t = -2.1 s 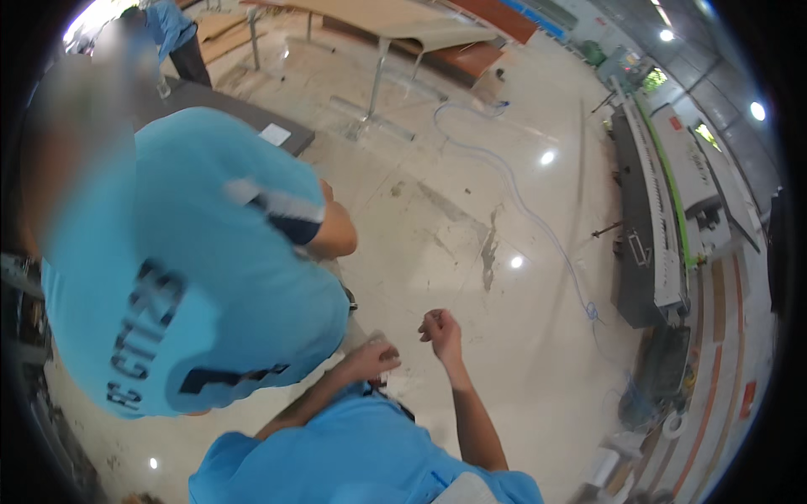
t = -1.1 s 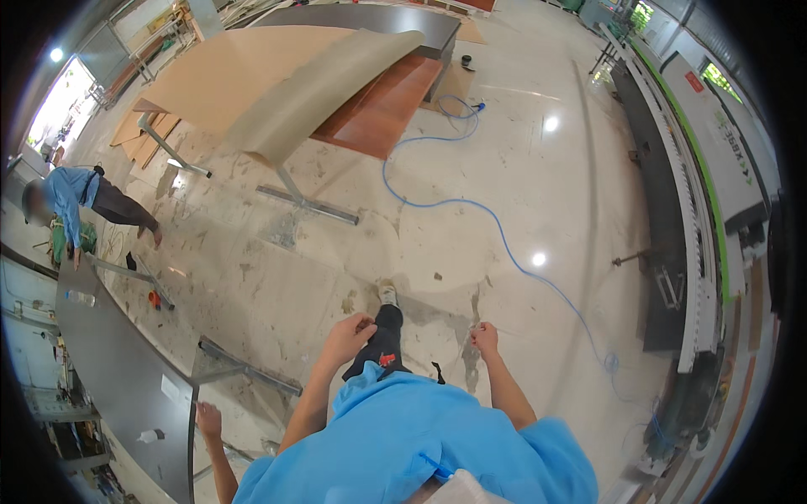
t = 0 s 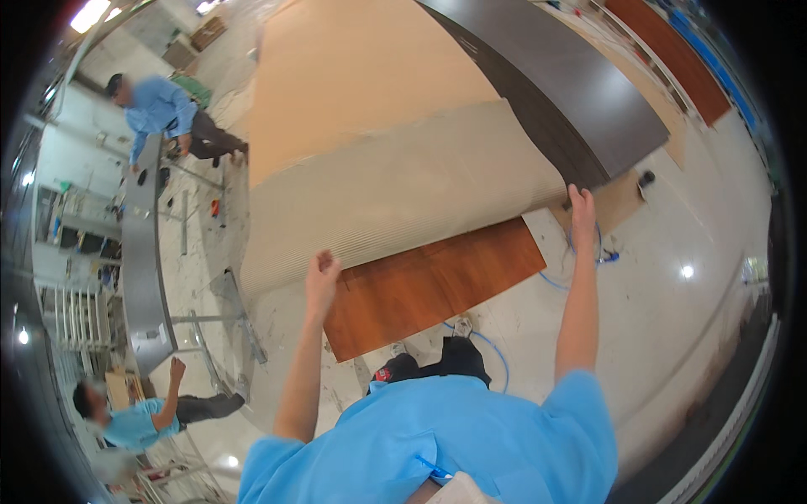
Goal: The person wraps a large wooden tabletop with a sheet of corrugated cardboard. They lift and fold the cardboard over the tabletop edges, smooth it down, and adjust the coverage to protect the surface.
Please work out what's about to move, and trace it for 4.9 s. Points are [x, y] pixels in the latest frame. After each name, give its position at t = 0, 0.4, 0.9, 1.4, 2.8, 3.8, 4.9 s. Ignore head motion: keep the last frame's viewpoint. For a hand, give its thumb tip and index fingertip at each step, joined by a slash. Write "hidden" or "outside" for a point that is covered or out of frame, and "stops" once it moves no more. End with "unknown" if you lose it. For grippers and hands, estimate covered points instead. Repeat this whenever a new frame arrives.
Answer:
large corrugated cardboard sheet: [366, 94] [358, 100] [311, 161] [331, 170] [276, 98] [211, 180] [228, 8]
left hand: [337, 261]/[330, 253] [266, 196]/[256, 177] [356, 186]/[368, 197] [367, 276]/[361, 269] [46, 360]/[41, 350] [354, 353]/[352, 355] [424, 341]/[428, 343]
right hand: [572, 190]/[574, 195] [543, 103]/[542, 91] [482, 352]/[448, 364] [504, 361]/[492, 351] [470, 283]/[479, 272] [444, 328]/[440, 326] [561, 104]/[576, 106]

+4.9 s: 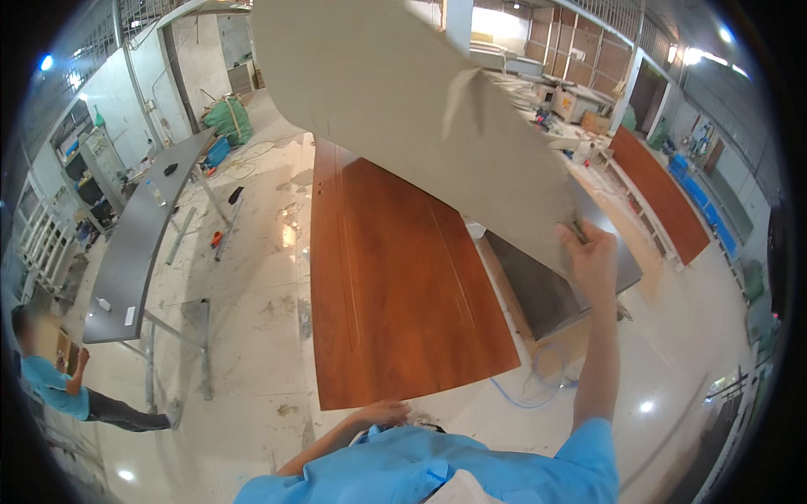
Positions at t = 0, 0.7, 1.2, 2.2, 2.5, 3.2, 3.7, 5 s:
large corrugated cardboard sheet: [403, 94] [507, 57] [569, 75] [594, 136] [585, 164] [550, 211] [527, 217] [522, 215]
reddish-brown wooden panel: [391, 246] [369, 229] [402, 220] [419, 215] [425, 218] [449, 226] stops
left hand: [408, 410]/[408, 415] [403, 380]/[426, 392] [394, 383]/[411, 383] [427, 374]/[444, 379] [423, 375]/[438, 376] [414, 373]/[431, 375] [410, 376]/[426, 381] [403, 379]/[419, 385]
right hand: [564, 229]/[572, 231] [699, 144]/[697, 139] [717, 164]/[713, 165] [718, 194]/[720, 204] [686, 233]/[681, 235] [623, 291]/[621, 291] [588, 310]/[585, 312] [568, 326]/[563, 327]

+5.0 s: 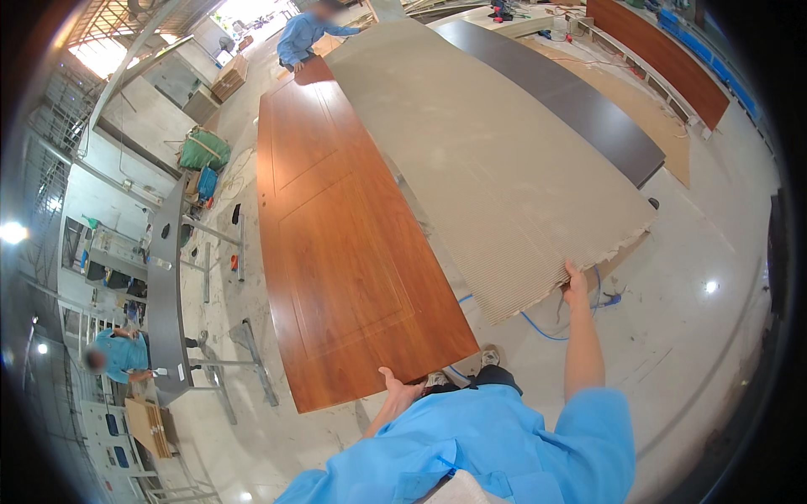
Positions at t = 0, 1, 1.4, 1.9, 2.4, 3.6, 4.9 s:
large corrugated cardboard sheet: [473, 139] [483, 177] [479, 185] [475, 167] [503, 226] [464, 195] [465, 211]
reddish-brown wooden panel: [334, 220] [344, 231] [342, 234] [339, 223] [347, 253] [334, 236] [338, 233]
right hand: [568, 260]/[566, 259] [565, 274]/[564, 269] [559, 292]/[561, 289] [564, 307]/[565, 305] [568, 305]/[569, 302] [505, 333]/[502, 333] [562, 314]/[554, 310]

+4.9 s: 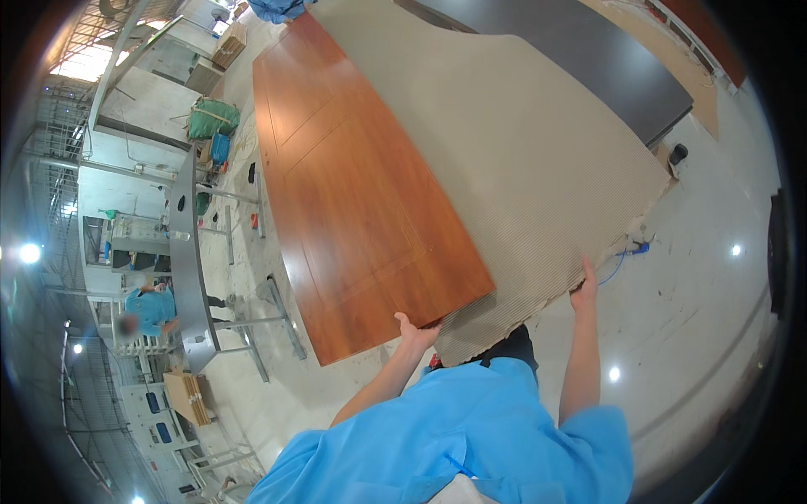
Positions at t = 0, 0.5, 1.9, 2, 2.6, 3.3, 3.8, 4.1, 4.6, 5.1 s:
large corrugated cardboard sheet: [479, 145] [463, 120] [463, 120] [463, 120] [464, 135] [452, 88] [455, 144] [475, 189] [528, 207] [510, 175]
reddish-brown wooden panel: [343, 176] [342, 176] [333, 200] [335, 208] [340, 219] [344, 155] [354, 170] [362, 177] [387, 181] [382, 174]
left hand: [396, 312]/[423, 309] [396, 312]/[423, 309] [372, 364]/[398, 361] [372, 364]/[399, 363] [383, 354]/[407, 362] [367, 346]/[391, 330] [375, 324]/[400, 308] [379, 320]/[404, 307] [397, 316]/[420, 307] [395, 311]/[417, 304]
right hand: [587, 259]/[579, 253] [576, 249]/[573, 251] [505, 162]/[504, 171] [503, 159]/[502, 169] [506, 167]/[505, 169] [603, 238]/[602, 235] [576, 277]/[574, 268] [539, 303]/[542, 290] [535, 304]/[534, 294] [533, 305]/[534, 293]

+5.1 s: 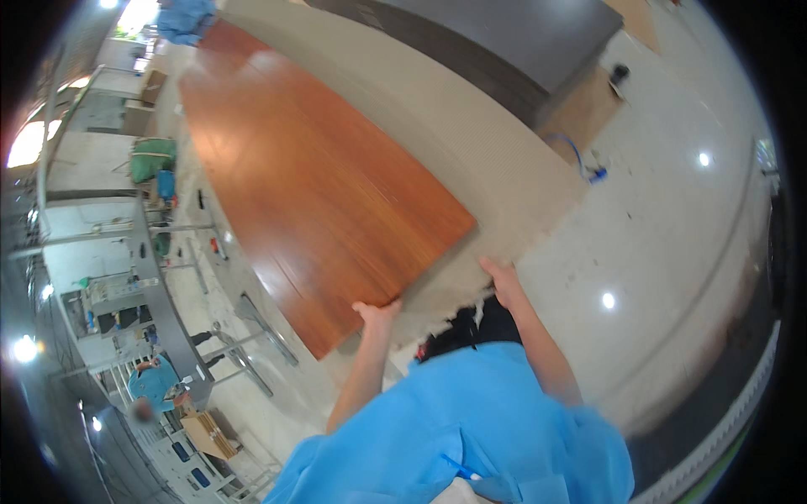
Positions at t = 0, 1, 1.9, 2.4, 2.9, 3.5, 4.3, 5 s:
large corrugated cardboard sheet: [372, 145] [353, 122] [338, 133] [341, 139] [338, 147] [312, 142] [285, 147] [283, 155]
left hand: [350, 300]/[371, 287] [352, 305]/[373, 291] [412, 279]/[386, 251] [422, 303]/[422, 301] [435, 312]/[437, 307] [440, 310]/[443, 304] stops
right hand: [482, 262]/[484, 248] [481, 260]/[484, 249] [431, 197]/[429, 209] [549, 124]/[548, 141] [562, 175]/[564, 180] [555, 176]/[559, 183] [552, 185]/[560, 191] [557, 180]/[559, 187]

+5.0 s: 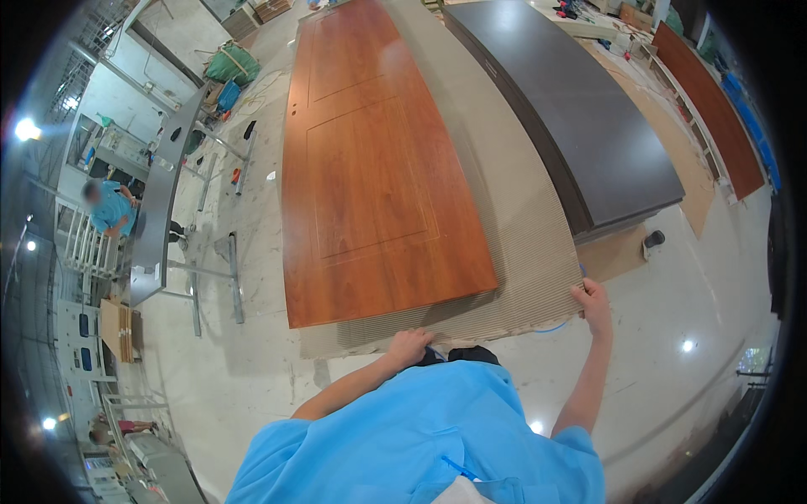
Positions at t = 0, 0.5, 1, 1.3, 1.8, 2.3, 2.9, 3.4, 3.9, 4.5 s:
large corrugated cardboard sheet: [403, 145] [406, 149] [392, 149] [376, 152] [357, 158] [350, 161] [364, 151] [368, 148] [375, 153] [368, 141]
left hand: [421, 346]/[428, 341] [420, 346]/[424, 342] [406, 344]/[409, 333] [363, 349]/[361, 344] [324, 329]/[311, 338] [321, 327]/[325, 327] [301, 332]/[306, 330] [301, 331]/[306, 330] [290, 321]/[288, 315] [89, 411]/[76, 395]
right hand: [573, 287]/[572, 294] [575, 291]/[574, 295] [581, 291]/[578, 290] [580, 293]/[576, 287] [604, 278]/[600, 275] [613, 274]/[611, 277] [579, 299]/[580, 296] [521, 313]/[518, 308] [462, 318]/[461, 314] [471, 313]/[470, 309]

